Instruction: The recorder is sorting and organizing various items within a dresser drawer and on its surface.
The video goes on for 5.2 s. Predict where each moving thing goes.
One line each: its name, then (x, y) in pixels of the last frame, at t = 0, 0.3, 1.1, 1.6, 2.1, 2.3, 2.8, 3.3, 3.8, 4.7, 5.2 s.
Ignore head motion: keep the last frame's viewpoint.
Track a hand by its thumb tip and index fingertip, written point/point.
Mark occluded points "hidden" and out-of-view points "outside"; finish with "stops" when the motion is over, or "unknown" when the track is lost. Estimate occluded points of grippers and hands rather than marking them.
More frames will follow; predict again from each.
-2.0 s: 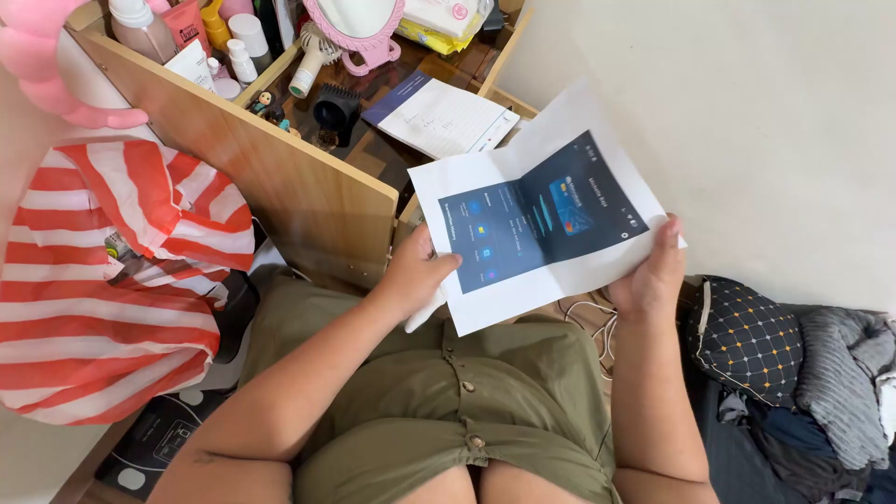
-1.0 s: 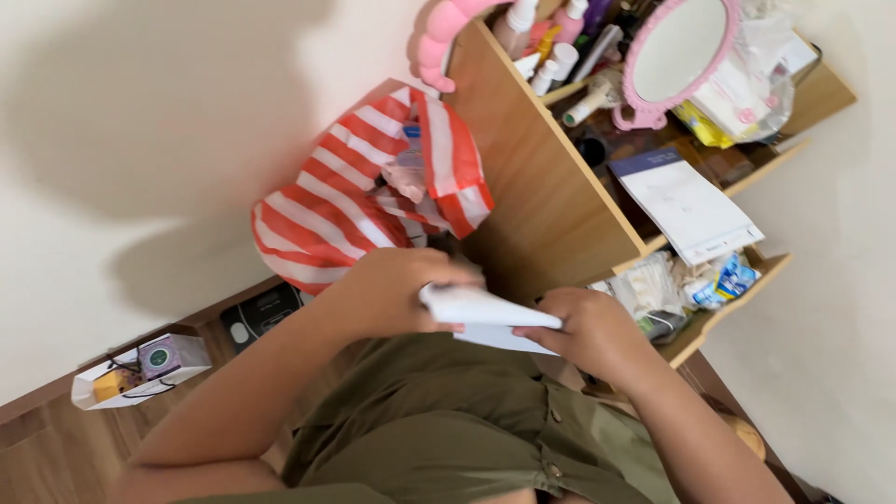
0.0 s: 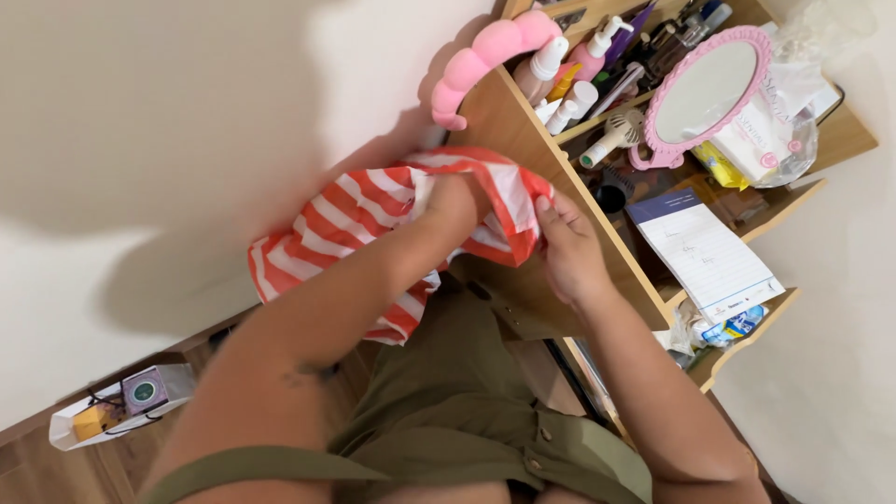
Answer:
red and white striped plastic bag: (385, 231) (398, 223) (419, 247) (406, 236) (390, 230) (401, 211) (445, 167) (442, 217) (434, 224) stops
white tissue: hidden hidden hidden hidden hidden hidden hidden hidden hidden (489, 294) (659, 357)
left hand: (476, 199)/(485, 189) (457, 206)/(454, 201) (443, 184)/(437, 180) (418, 206)/(404, 193) (368, 189)/(350, 153) (368, 135)/(375, 129) (353, 29)/(366, 12) (396, 128)/(369, 52) (413, 220)/(401, 149) (483, 269)/(506, 211) (664, 341)/(682, 312)
right hand: (543, 198)/(517, 189) (542, 203)/(521, 198) (538, 198)/(524, 177) (528, 234)/(531, 194) (515, 268)/(532, 215) (494, 270)/(522, 211) (610, 182)/(592, 163) (618, 208)/(598, 188) (588, 215)/(574, 203) (631, 314)/(633, 279) (680, 358)/(676, 353)

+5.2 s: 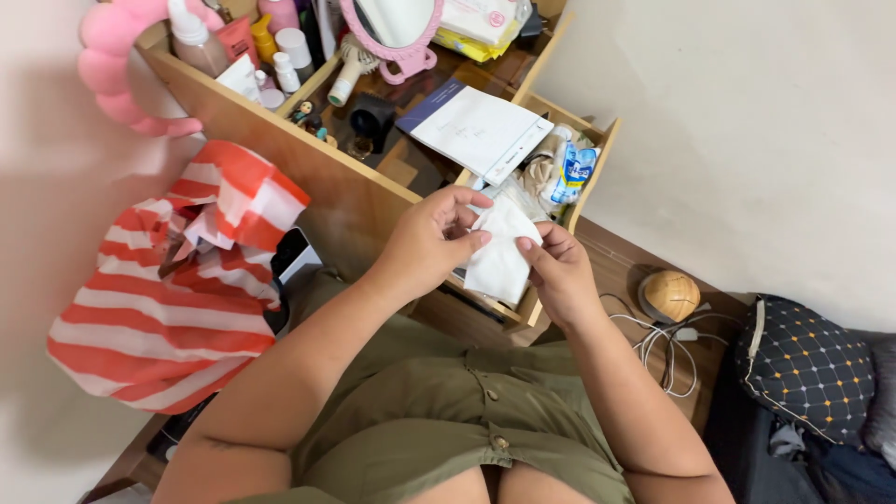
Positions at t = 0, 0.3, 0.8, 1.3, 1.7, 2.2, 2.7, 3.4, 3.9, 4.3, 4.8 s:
red and white striped plastic bag: (175, 280) (175, 280) (175, 280) (175, 280) (175, 280) (211, 253) stops
white tissue: (501, 252) (499, 249) (447, 254) (415, 227) (194, 324) hidden hidden hidden hidden hidden hidden
leaf-print amenity packet with plastic sachet: (515, 196) (515, 196) (515, 196) (515, 196) (515, 196) (515, 196) (515, 196) (515, 206) (521, 182) (459, 121) (459, 95)
black motorcycle booklet in plastic sleeve: (478, 263) (478, 263) (478, 263) (478, 263) (478, 263) (478, 263) (478, 263) (478, 263) (478, 263) (478, 263) (488, 238)
left hand: (488, 238)/(489, 202) (486, 231)/(496, 215) (454, 245)/(423, 251) (429, 219)/(420, 202) (183, 333)/(189, 307) (218, 258)/(207, 218) (479, 312)/(485, 298) (494, 241)/(512, 216) (489, 210)/(489, 162) (424, 171)/(408, 118) (435, 61)/(427, 22)
right hand: (524, 240)/(522, 237) (526, 246)/(533, 243) (545, 229)/(543, 236) (524, 200)/(515, 173) (529, 182)/(531, 153) (349, 239)/(358, 142) (562, 246)/(558, 230) (576, 284)/(572, 269) (526, 290)/(537, 298) (515, 292)/(528, 300) (497, 251)/(537, 212)

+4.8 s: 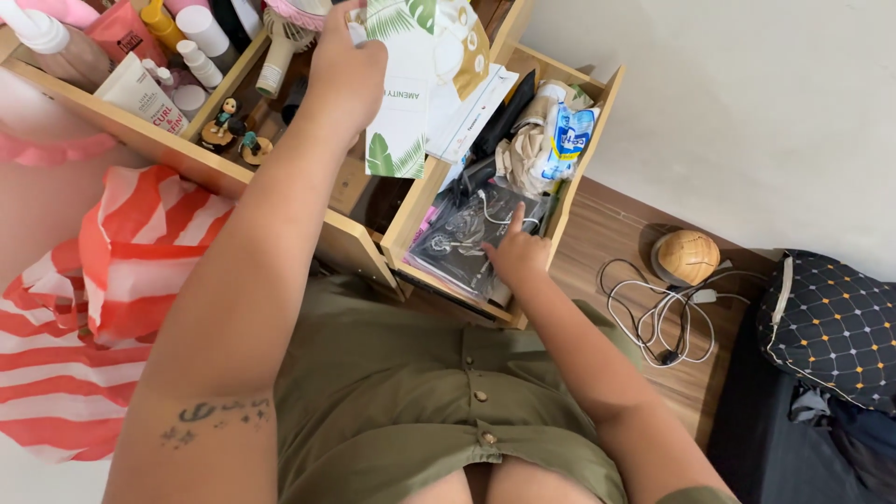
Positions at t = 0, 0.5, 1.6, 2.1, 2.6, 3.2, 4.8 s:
leaf-print amenity packet with plastic sachet: (413, 84) (402, 97) (358, 182) stops
black motorcycle booklet in plastic sleeve: (469, 238) (504, 237) (579, 216) (594, 249) (428, 63) (374, 117) (374, 117)
small white device with orange ring: hidden hidden hidden hidden (483, 263) (483, 263) (375, 86)
short white cable: (500, 214) (500, 214) (500, 214) (500, 214) (500, 214) (500, 214) (515, 201)
left hand: (375, 49)/(362, 1) (366, 86)/(320, 18) (499, 227)/(510, 197) (493, 277)/(506, 245) (394, 93)/(430, 36) (477, 210)/(500, 183) (367, 86)/(360, 85)
right hand: (483, 247)/(524, 202) (537, 239)/(539, 223) (623, 259)/(618, 242) (601, 311)/(589, 316) (602, 259)/(625, 218) (538, 218)/(526, 197) (509, 245)/(484, 229)

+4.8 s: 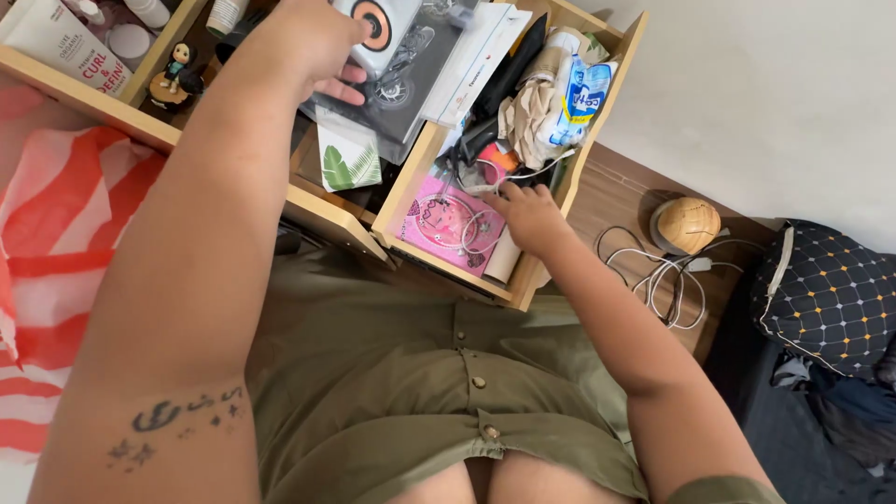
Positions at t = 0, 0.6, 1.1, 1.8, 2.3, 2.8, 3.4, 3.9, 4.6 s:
small white device with orange ring: (375, 25) (356, 3) (356, 3) (356, 3) (356, 3) (356, 3) (356, 3) hidden hidden
short white cable: (529, 171) (556, 194) (465, 100) (372, 3) hidden hidden hidden hidden hidden
pink diary with bead handle: (451, 225) (451, 225) (451, 225) (450, 205) (452, 205) (607, 172) (329, 24) (323, 25) (312, 27)
white lint roller: (503, 260) (503, 260) (503, 260) (503, 260) (503, 260) (503, 260) (503, 260) (503, 260) (491, 244)
left hand: (366, 26)/(357, 24) (606, 179)/(599, 68) unknown
right hand: (514, 217)/(489, 198) (615, 134)/(616, 137) (484, 208)/(503, 194) (478, 202)/(499, 202) (486, 185)/(502, 197) (692, 153)/(672, 163) (580, 120)/(556, 99) (522, 253)/(495, 236) (502, 251)/(501, 224)

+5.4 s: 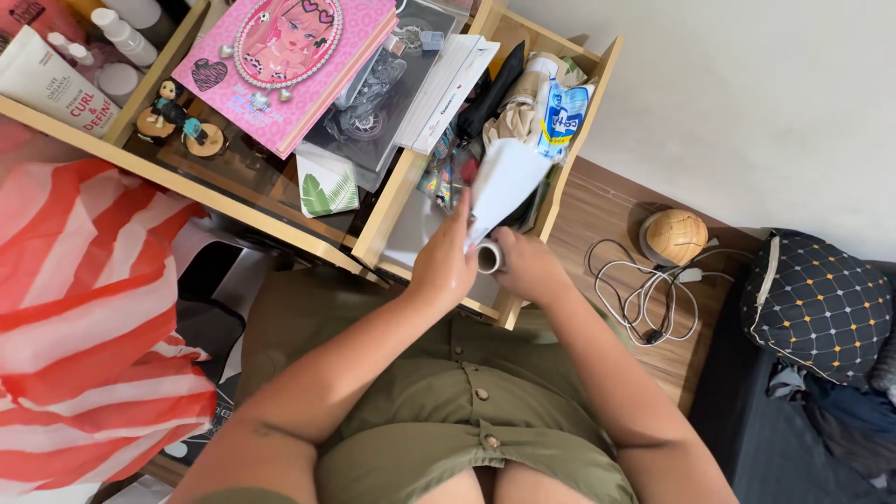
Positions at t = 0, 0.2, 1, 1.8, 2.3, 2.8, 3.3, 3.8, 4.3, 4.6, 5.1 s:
white window envelope: (504, 182) (501, 196) (563, 293) (547, 351) (554, 360) (475, 270) (483, 273) (478, 260) (463, 268) (516, 278) (492, 289)
left hand: (469, 246)/(457, 187) (480, 240)/(474, 203) (513, 297)/(509, 261) (468, 417)/(481, 404) (427, 390)/(448, 392) (398, 298)/(403, 280) (415, 295)/(413, 285) (414, 314)/(402, 307) (438, 320)/(422, 312) (444, 308)/(423, 311) (442, 277)/(423, 285)
right hand: (490, 267)/(496, 236) (487, 269)/(480, 236) (530, 339)/(520, 305) (563, 387)/(566, 375) (533, 325)/(523, 308) (493, 312)/(469, 338) (497, 337)/(483, 361) (500, 315)/(487, 337) (520, 312)/(541, 262) (514, 270)/(516, 250) (541, 285)/(615, 220)

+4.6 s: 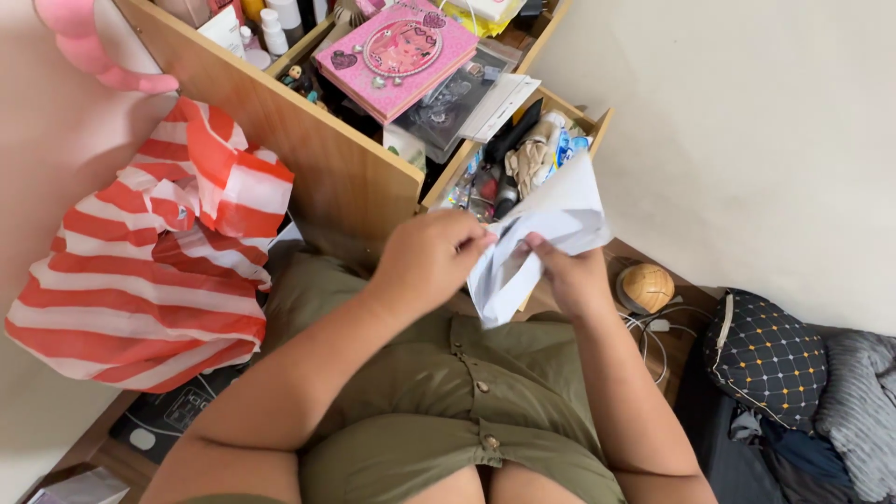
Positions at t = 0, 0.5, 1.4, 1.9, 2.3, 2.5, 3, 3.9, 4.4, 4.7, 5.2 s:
red and white striped plastic bag: (151, 252) (151, 252) (151, 252) (151, 252) (151, 252) (147, 229) (167, 240) (159, 232) (186, 247) stops
white window envelope: (539, 238) (523, 238) (537, 241) (488, 210) outside (253, 297) (201, 317) hidden hidden hidden hidden
crumpled beige cloth: (532, 158) (532, 158) (532, 158) (532, 158) (532, 158) (532, 158) (532, 158) (532, 158) (532, 158) (533, 159) (522, 193)
left hand: (492, 237)/(474, 241) (484, 227)/(465, 235) (487, 264)/(489, 253) (453, 258)/(458, 232) (199, 272)/(195, 253) (190, 292)/(182, 273) (231, 290)/(226, 274) (188, 273)/(179, 275) (501, 260)/(511, 244) (519, 211)/(530, 175) (496, 210)/(502, 199)
right hand: (533, 240)/(534, 227) (565, 232)/(626, 178) (604, 250)/(605, 257) (529, 254)/(546, 240) (316, 217)/(330, 135) (305, 173)/(308, 168) (290, 192)/(286, 183) (382, 228)/(366, 211) (586, 242)/(576, 235) (597, 261)/(586, 253) (555, 222)/(550, 202)

